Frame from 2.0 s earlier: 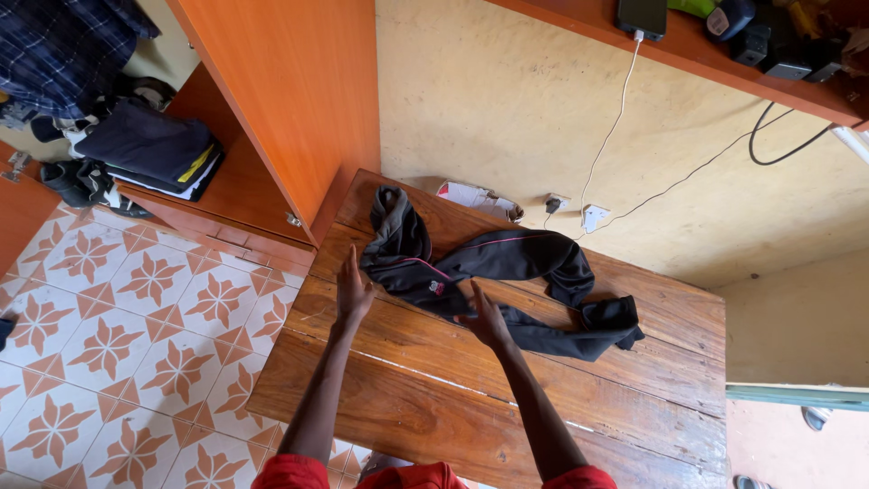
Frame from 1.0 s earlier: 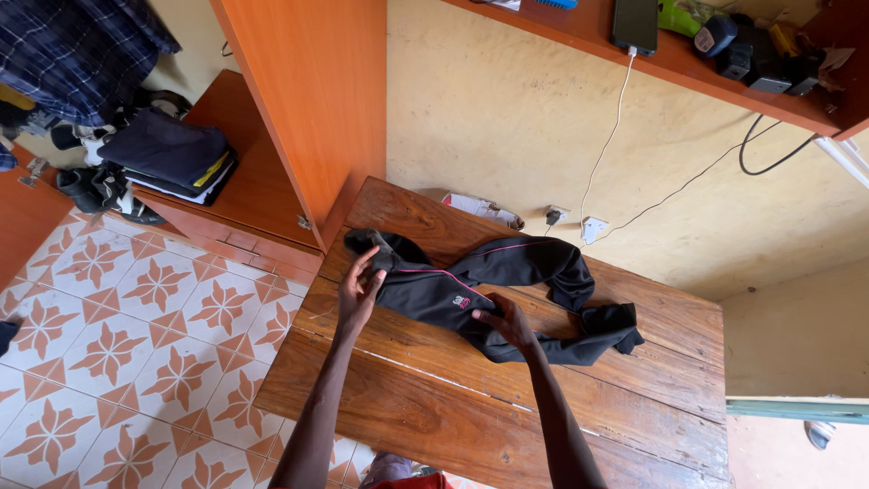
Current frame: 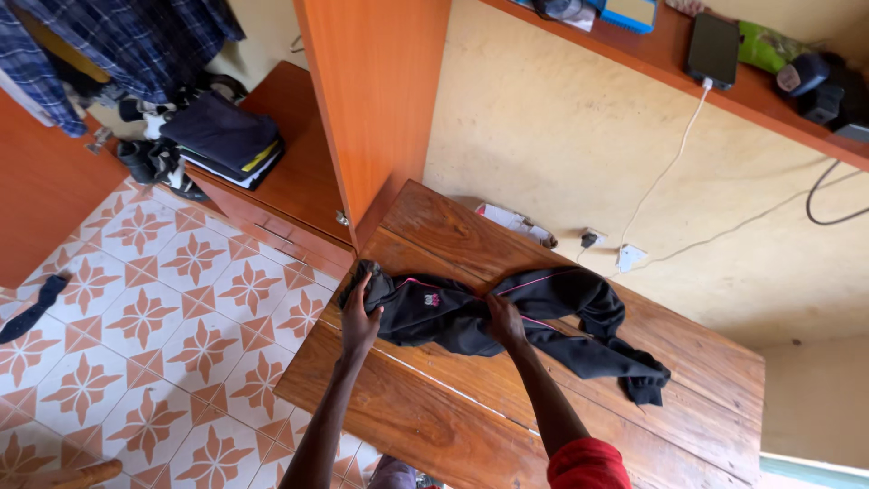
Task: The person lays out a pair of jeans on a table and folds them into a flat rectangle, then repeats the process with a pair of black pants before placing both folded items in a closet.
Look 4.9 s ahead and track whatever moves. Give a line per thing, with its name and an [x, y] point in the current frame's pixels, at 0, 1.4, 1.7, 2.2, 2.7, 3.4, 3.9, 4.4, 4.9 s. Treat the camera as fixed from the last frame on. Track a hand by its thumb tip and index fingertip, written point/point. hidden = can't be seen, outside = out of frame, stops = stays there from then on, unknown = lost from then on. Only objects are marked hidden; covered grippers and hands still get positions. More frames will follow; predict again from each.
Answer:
black track pants with pink piping: [468, 315] [495, 279] [487, 288] [462, 288] [459, 295] [467, 312] [466, 316] [468, 324] [465, 331]
left hand: [382, 308]/[369, 277] [396, 272]/[388, 259] [396, 293]/[385, 287] [349, 278]/[339, 278] [364, 317]/[354, 317] [388, 365]/[387, 364] [357, 350]/[367, 346] [354, 354]/[338, 333] [356, 358]/[320, 336]
right hand: [481, 314]/[480, 291] [513, 271]/[516, 262] [464, 326]/[497, 307] [503, 357]/[523, 337] [524, 372]/[534, 360] [488, 394]/[478, 400] [499, 376]/[497, 370] [583, 413]/[580, 403] [571, 415]/[596, 404]

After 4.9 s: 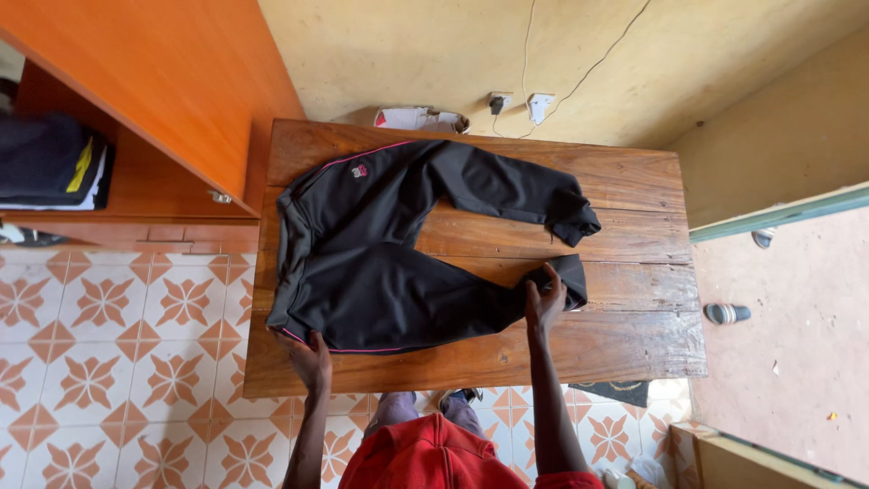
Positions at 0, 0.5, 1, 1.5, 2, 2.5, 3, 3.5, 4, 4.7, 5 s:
black track pants with pink piping: [407, 251] [406, 253] [413, 245] [411, 247] [409, 250] [408, 261] [414, 264] [409, 282] [429, 272] [432, 246] [445, 293]
left hand: [312, 327]/[264, 325] [377, 346]/[338, 352] [441, 317]/[444, 311] [432, 326]/[432, 315] [448, 342]/[446, 332] [411, 336]/[413, 326] [384, 329]/[346, 331] [368, 341]/[344, 328] [442, 321]/[437, 294] [448, 284]/[446, 268] [457, 277]/[449, 274]
right hand: [532, 281]/[550, 262] [512, 312]/[523, 300] [511, 317]/[510, 313] [583, 275]/[562, 272] [502, 265]/[508, 281] [552, 281]/[554, 273] [615, 333]/[620, 323] [625, 331]/[626, 331] [656, 346]/[682, 338] [651, 345]/[679, 335] [596, 314]/[602, 300]

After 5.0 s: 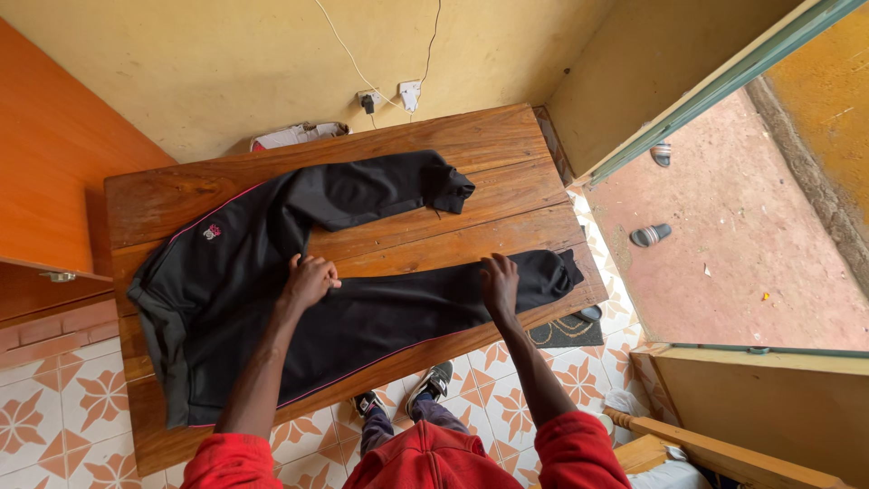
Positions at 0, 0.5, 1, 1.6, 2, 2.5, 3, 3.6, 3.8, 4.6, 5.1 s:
black track pants with pink piping: [333, 299] [339, 293] [307, 291] [303, 285] stops
left hand: [340, 280]/[332, 279] [330, 272]/[329, 275] [362, 333]/[349, 310] [370, 320]/[353, 292] [333, 323]/[318, 303] [271, 338]/[244, 323] [429, 303]/[425, 279] [455, 307]/[448, 278] [458, 307]/[450, 276] [404, 299]/[396, 275] [247, 335]/[223, 314]
right hand: [483, 273]/[484, 259] [470, 268]/[472, 263] [470, 253]/[472, 252] [488, 286]/[507, 262] [505, 281]/[523, 259] [414, 298]/[424, 273] [426, 304]/[431, 277] [512, 281]/[520, 259] [538, 274]/[543, 251] [423, 295]/[430, 268] [337, 311]/[337, 282]

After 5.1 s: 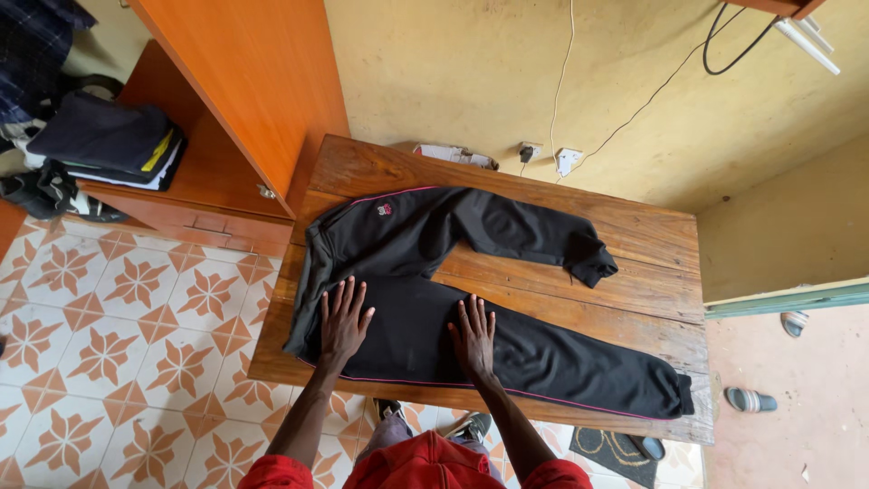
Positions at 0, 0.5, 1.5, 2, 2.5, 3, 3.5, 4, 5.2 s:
black track pants with pink piping: [426, 283] [426, 283] [427, 271] [426, 272] [422, 265] [423, 262] [424, 263] [436, 283] [450, 313]
left hand: [373, 310]/[364, 283] [365, 304]/[359, 279] [341, 225]/[319, 205] [320, 209]/[313, 205] [331, 203]/[311, 202] [332, 215]/[315, 200] [321, 233]/[306, 206] [309, 265]/[300, 252] [298, 312]/[296, 294]
right hand: [450, 325]/[462, 300] [461, 314]/[473, 290] [484, 198]/[488, 194] [497, 189]/[500, 184] [508, 184]/[505, 174] [459, 191]/[456, 181] [481, 200]/[480, 194] [501, 259]/[496, 251] [480, 358]/[474, 355]

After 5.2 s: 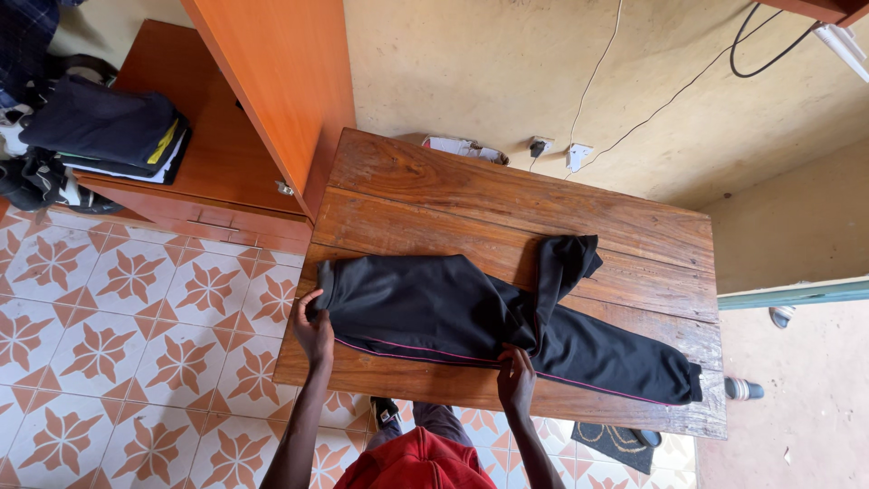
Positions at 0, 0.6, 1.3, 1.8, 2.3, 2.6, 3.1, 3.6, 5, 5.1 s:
black track pants with pink piping: [482, 315] [494, 323] [494, 323] [485, 323] [489, 327] [480, 325] [488, 328] [495, 329] [491, 327] [488, 326]
left hand: [324, 311]/[322, 293] [383, 310]/[362, 276] [426, 292]/[411, 268] [555, 285]/[552, 255] [607, 331]/[632, 318] [591, 365]/[609, 365] [480, 272]/[462, 268] [466, 255]/[442, 257] [441, 256]/[431, 241] [442, 252]/[434, 248]
right hand: [510, 360]/[503, 357] [452, 317]/[467, 296] [545, 315]/[566, 303] [583, 321]/[608, 311] [639, 315]/[628, 308] [635, 342]/[655, 337] [703, 366]/[684, 353] [660, 355]/[694, 346] [532, 337]/[541, 318] [530, 340]/[539, 319]

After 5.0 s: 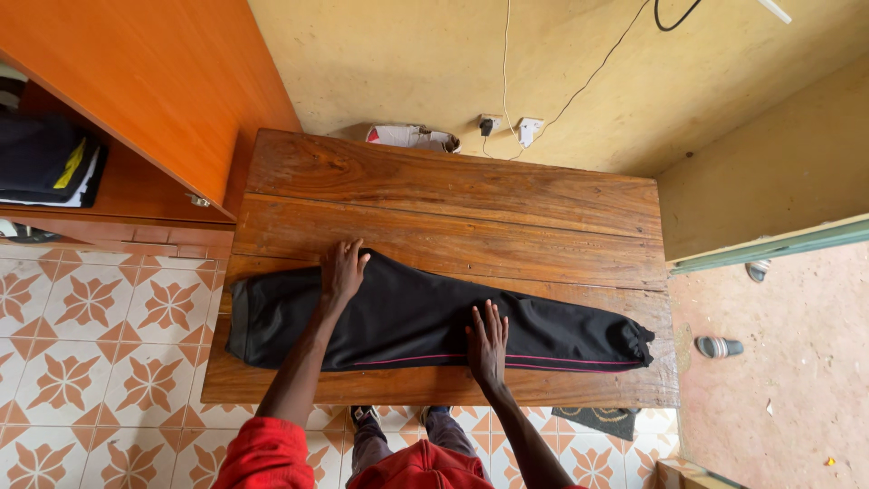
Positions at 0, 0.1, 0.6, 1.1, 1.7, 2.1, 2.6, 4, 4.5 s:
left hand: [369, 254]/[359, 239] [371, 249]/[365, 245] [368, 257]/[363, 248] [364, 299]/[365, 284] [382, 275]/[371, 267] [394, 302]/[380, 266] [407, 283]/[387, 256] [639, 364]/[627, 334] [672, 359]/[646, 318]
right hand: [469, 327]/[476, 307] [467, 331]/[475, 309] [466, 333]/[473, 310] [465, 332]/[473, 309] [464, 336]/[473, 314] [464, 339]/[476, 317] [495, 344]/[509, 324] [640, 359]/[643, 353] [642, 347]/[647, 332]

